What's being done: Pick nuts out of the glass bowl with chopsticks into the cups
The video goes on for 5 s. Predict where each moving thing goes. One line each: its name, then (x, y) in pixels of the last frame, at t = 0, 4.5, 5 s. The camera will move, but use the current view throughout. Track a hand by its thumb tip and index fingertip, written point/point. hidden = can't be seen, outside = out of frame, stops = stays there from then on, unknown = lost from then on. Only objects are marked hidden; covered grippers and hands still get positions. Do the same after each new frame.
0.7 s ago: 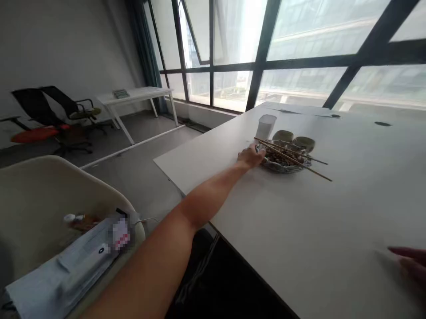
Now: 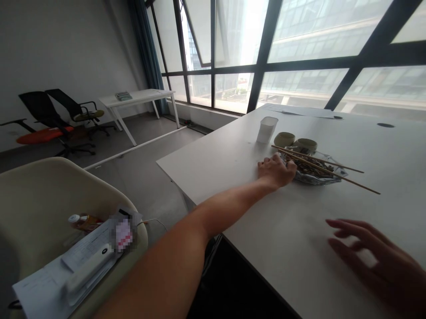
glass bowl of nuts: (311, 167) (350, 191) (351, 190)
pair of wooden chopsticks: (319, 166) (361, 185) (360, 187)
left hand: (292, 161)/(279, 153) (331, 166)/(327, 168) (329, 169)/(323, 172)

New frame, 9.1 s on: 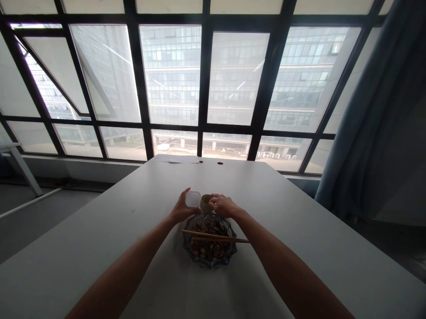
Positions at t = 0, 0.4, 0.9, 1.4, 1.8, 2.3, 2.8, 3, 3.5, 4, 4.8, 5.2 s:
pair of wooden chopsticks: (215, 237) (215, 237) (215, 237) (215, 237) (215, 237) (215, 237) (215, 237) (220, 239) (226, 237) (241, 214) (243, 230) (239, 221)
translucent plastic cup: (193, 200) (195, 197) (197, 192) (190, 196) (190, 189) (176, 204) (182, 204) stops
green ceramic cup: (207, 203) (209, 204) (216, 205) stops
left hand: (200, 211)/(191, 189) (203, 206)/(194, 191) (203, 196)/(196, 186) (196, 201)/(188, 192) (198, 195)/(189, 188) (182, 211)/(174, 198) (187, 209)/(179, 195) (190, 206)/(191, 198) (199, 205)/(199, 205) (188, 219)/(185, 220) (189, 232)/(193, 217) (187, 228)/(193, 217)
right hand: (209, 203)/(207, 205) (212, 205)/(211, 208) (220, 203)/(218, 202) (204, 220)/(202, 216) (200, 208)/(198, 204) (196, 203)/(202, 212) (203, 219)/(203, 218) (207, 243)/(207, 242) (218, 237)/(219, 240) (232, 206)/(243, 220) (231, 220)/(237, 231) (239, 203)/(239, 223)

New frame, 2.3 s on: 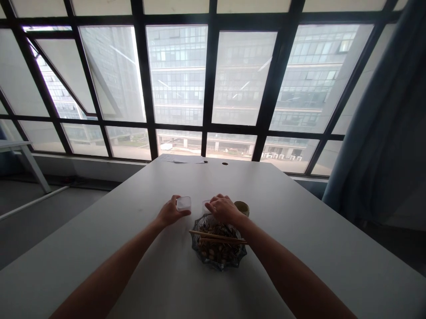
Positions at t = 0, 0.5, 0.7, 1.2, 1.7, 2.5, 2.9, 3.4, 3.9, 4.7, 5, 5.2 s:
pair of wooden chopsticks: (223, 237) (223, 237) (231, 241) (236, 239) (255, 216) (256, 233) (251, 223) (254, 233) (262, 240) (253, 237) (259, 229) (263, 226)
left hand: (189, 212)/(181, 198) (195, 210)/(186, 195) (197, 206)/(198, 199) (207, 206)/(207, 206) (197, 220)/(194, 221) (198, 233)/(201, 217) (196, 229)/(200, 218) (198, 233)/(202, 225) (199, 230)/(203, 232) stops
right hand: (205, 204)/(210, 214) (212, 220)/(212, 220) (218, 245)/(217, 244) (228, 240)/(229, 242) (245, 208)/(256, 223) (243, 223)/(248, 233) (251, 205)/(249, 226) (244, 228)/(248, 235) (248, 232)/(255, 243) (240, 231)/(248, 239) (248, 221)/(254, 230) (252, 217)/(257, 226)

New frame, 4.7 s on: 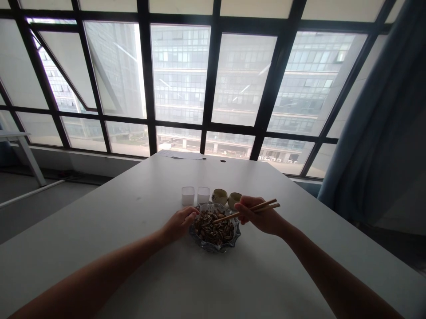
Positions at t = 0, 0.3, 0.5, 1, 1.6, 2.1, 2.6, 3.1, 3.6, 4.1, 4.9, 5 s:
pair of wooden chopsticks: (246, 212) (253, 206) (256, 203) (257, 201) (255, 205) (257, 206) (261, 198) (261, 201) (254, 199) (214, 194) (238, 207) (239, 209)
left hand: (196, 213)/(199, 216) (195, 213)/(199, 216) (196, 213)/(199, 216) (198, 220)/(199, 215) (191, 199)/(183, 182) (191, 200)/(184, 185) (190, 203)/(187, 189) (192, 203)/(187, 187) (192, 205)/(188, 194) stops
right hand: (235, 206)/(242, 216) (243, 198)/(248, 209) (246, 195)/(251, 206) (249, 193)/(253, 205) (246, 200)/(251, 208) (250, 195)/(254, 205) (255, 187)/(257, 200) (251, 194)/(255, 203) (246, 190)/(249, 200) (203, 188)/(209, 197) (229, 204)/(233, 213) (228, 206)/(233, 215)

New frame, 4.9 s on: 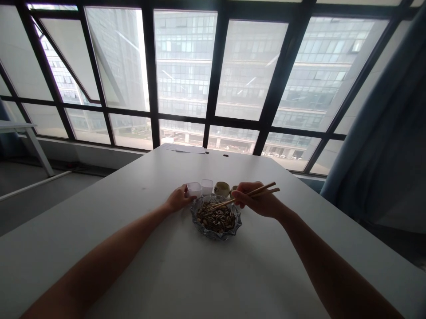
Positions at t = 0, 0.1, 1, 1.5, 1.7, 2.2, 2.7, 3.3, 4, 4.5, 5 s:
pair of wooden chopsticks: (242, 198) (242, 199) (246, 196) (243, 197) (244, 197) (248, 186) (240, 190) (237, 192) (247, 191) (249, 201) (247, 193)
left hand: (196, 197)/(192, 189) (196, 197)/(192, 186) (196, 197)/(190, 191) (196, 197)/(188, 179) (196, 198)/(189, 179) (196, 197)/(189, 180) (195, 197)/(189, 182) (193, 196)/(188, 182) (192, 196)/(189, 185) (192, 192)/(188, 182) (202, 198)/(188, 204)
right hand: (233, 194)/(236, 203) (232, 196)/(236, 206) (235, 192)/(239, 203) (231, 196)/(237, 204) (233, 193)/(238, 203) (244, 175)/(245, 187) (237, 180)/(237, 190) (232, 185)/(233, 193) (238, 186)/(241, 198) (241, 189)/(245, 203) (237, 187)/(241, 198)

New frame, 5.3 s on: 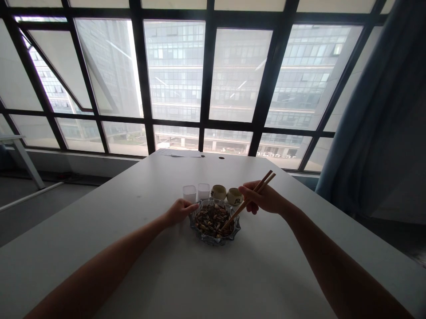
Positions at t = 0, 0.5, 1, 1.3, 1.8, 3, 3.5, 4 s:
pair of wooden chopsticks: (248, 202) (239, 201) (235, 199) (242, 200) (238, 200) (242, 197) (247, 190) (252, 186)
right hand: (237, 191)/(245, 203) (228, 198)/(234, 206) (226, 195)/(232, 203) (232, 192)/(239, 203) (227, 193)/(233, 204) (231, 191)/(237, 201) (244, 178)/(247, 190) (251, 173)/(251, 186)

